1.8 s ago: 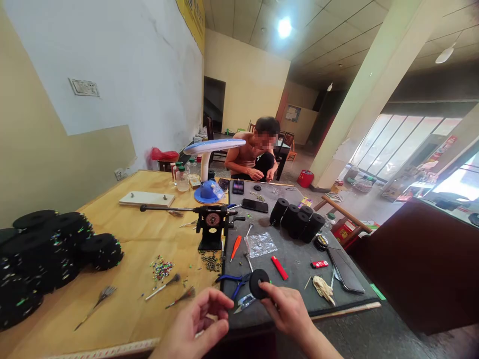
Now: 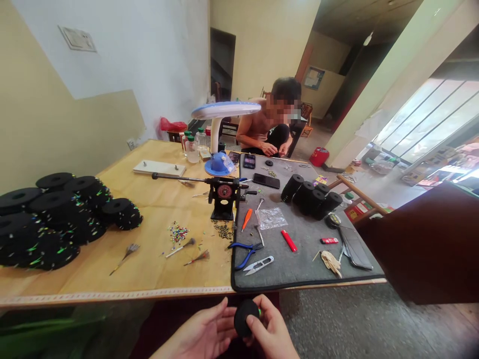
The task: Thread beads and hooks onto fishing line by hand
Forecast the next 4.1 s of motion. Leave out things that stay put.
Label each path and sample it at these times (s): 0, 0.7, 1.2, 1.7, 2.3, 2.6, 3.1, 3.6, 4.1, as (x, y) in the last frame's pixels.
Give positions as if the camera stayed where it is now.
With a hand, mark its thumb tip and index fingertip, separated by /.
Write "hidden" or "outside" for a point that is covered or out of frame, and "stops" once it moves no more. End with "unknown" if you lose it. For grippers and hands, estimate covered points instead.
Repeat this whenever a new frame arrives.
black foam line spool: (247, 318) (289, 280) (300, 264) (300, 269) stops
wire bundle of stopper beads with orange-brown stem: (198, 258) (198, 258) (198, 258) (198, 258) (198, 258) (198, 258) (198, 258) (200, 254) (204, 343)
left hand: (230, 298)/(235, 311) (191, 297)/(196, 306) (178, 316)/(184, 329) (202, 335)/(206, 351) (211, 344)/(209, 335) (208, 336)/(201, 350) (194, 290)/(193, 294) (198, 259)/(206, 252) (210, 340)/(205, 342)
right hand: (247, 316)/(251, 316) (289, 275)/(293, 270) (303, 260)/(306, 256) (207, 331)/(206, 323) (212, 336)/(209, 345) (205, 342)/(209, 350) (216, 328)/(222, 335) (221, 331)/(228, 334) (217, 336)/(221, 339)

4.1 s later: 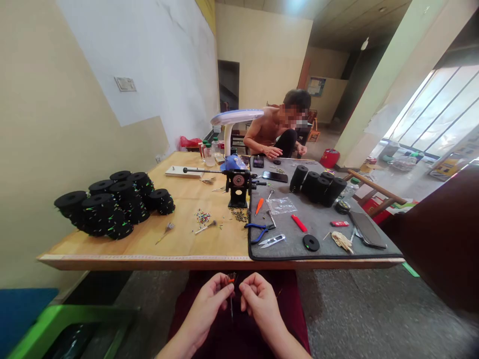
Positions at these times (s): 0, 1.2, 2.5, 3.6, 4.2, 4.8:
wire bundle of stopper beads with orange-brown stem: (231, 289) (232, 291) (233, 296) (229, 300) (224, 294) (228, 297)
left hand: (235, 284)/(231, 289) (240, 290)/(238, 286) (243, 290)/(238, 297) (237, 285)/(234, 290) (235, 286)/(233, 291) (238, 290)/(237, 296)
right hand: (240, 281)/(244, 290) (237, 283)/(243, 292) (237, 285)/(242, 292) (238, 287)/(244, 297) (236, 293)/(241, 301) (238, 285)/(242, 293)

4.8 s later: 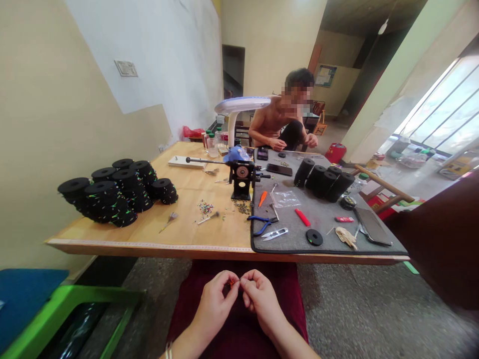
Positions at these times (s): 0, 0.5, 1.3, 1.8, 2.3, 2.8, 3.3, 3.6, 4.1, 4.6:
wire bundle of stopper beads with orange-brown stem: (231, 286) (230, 287) (223, 281) (220, 279) (221, 281) (223, 279) (225, 274) (224, 222) (228, 229) (228, 229)
left hand: (241, 281)/(240, 286) (239, 284)/(240, 289) (233, 272)/(235, 275) (226, 270)/(229, 269) (234, 273)/(233, 279) (239, 270)/(235, 281) (240, 269)/(237, 279) (229, 235)/(234, 230) (211, 216)/(218, 210) (210, 214)/(213, 212)
right hand: (241, 276)/(244, 283) (243, 277)/(247, 282) (242, 292)/(246, 294) (246, 279)/(250, 284) (248, 281)/(247, 288) (242, 280)/(241, 271) (234, 275)/(242, 281) (250, 264)/(253, 271) (253, 268)/(255, 274) (252, 270)/(254, 278)

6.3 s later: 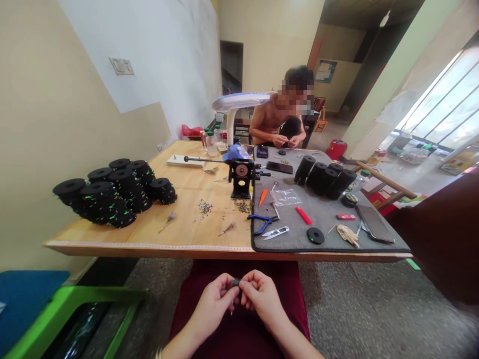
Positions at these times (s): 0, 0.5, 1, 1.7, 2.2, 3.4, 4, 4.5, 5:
wire bundle of dark beads with white stem: (234, 287) (231, 287) (228, 284) (229, 286) (231, 287) (219, 279) (222, 280) (221, 280) (211, 244)
left hand: (243, 286)/(238, 292) (242, 283)/(237, 290) (240, 280)/(235, 286) (240, 283)/(236, 288) (242, 286)/(238, 292) (225, 271)/(228, 274) (238, 282)/(238, 283) (236, 276)/(234, 286) (214, 244)/(216, 247)
right hand: (238, 279)/(243, 287) (239, 277)/(243, 286) (235, 287)/(240, 296) (238, 281)/(242, 290) (244, 274)/(249, 283) (246, 295)/(248, 294) (244, 291)/(244, 292) (236, 279)/(237, 274) (240, 271)/(247, 277)

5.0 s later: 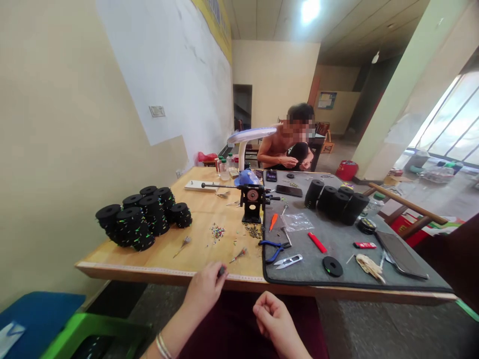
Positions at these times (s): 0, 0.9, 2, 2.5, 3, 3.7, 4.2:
wire bundle of dark beads with white stem: (222, 271) hidden (214, 254) stops
left hand: (225, 271)/(227, 275) (246, 234)/(246, 234) (258, 312)/(252, 324) (247, 306)/(249, 309) (245, 305)/(249, 308) (245, 305)/(249, 308) (249, 306)/(250, 316)
right hand: (252, 305)/(258, 313) (266, 300)/(266, 310) (256, 308)/(258, 318) (249, 312)/(253, 324) (247, 311)/(251, 322) (247, 308)/(251, 321) (249, 306)/(251, 318)

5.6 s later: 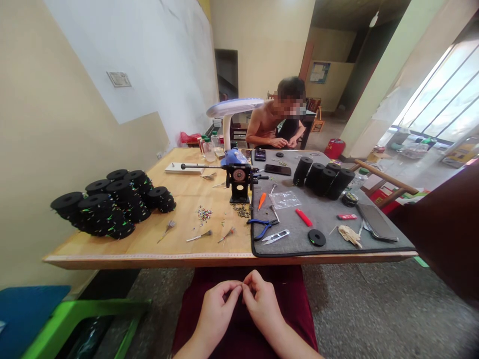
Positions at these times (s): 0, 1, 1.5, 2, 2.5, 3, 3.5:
left hand: (241, 287)/(246, 286) (242, 273)/(236, 283) (229, 285)/(219, 288) (235, 280)/(227, 286) (243, 282)/(239, 296) (229, 279)/(228, 290) (230, 280)/(230, 287)
right hand: (245, 285)/(245, 291) (248, 290)/(246, 294) (275, 276)/(274, 279) (284, 276)/(279, 274) (257, 290)/(252, 268) (235, 294)/(234, 300) (234, 286)/(234, 287)

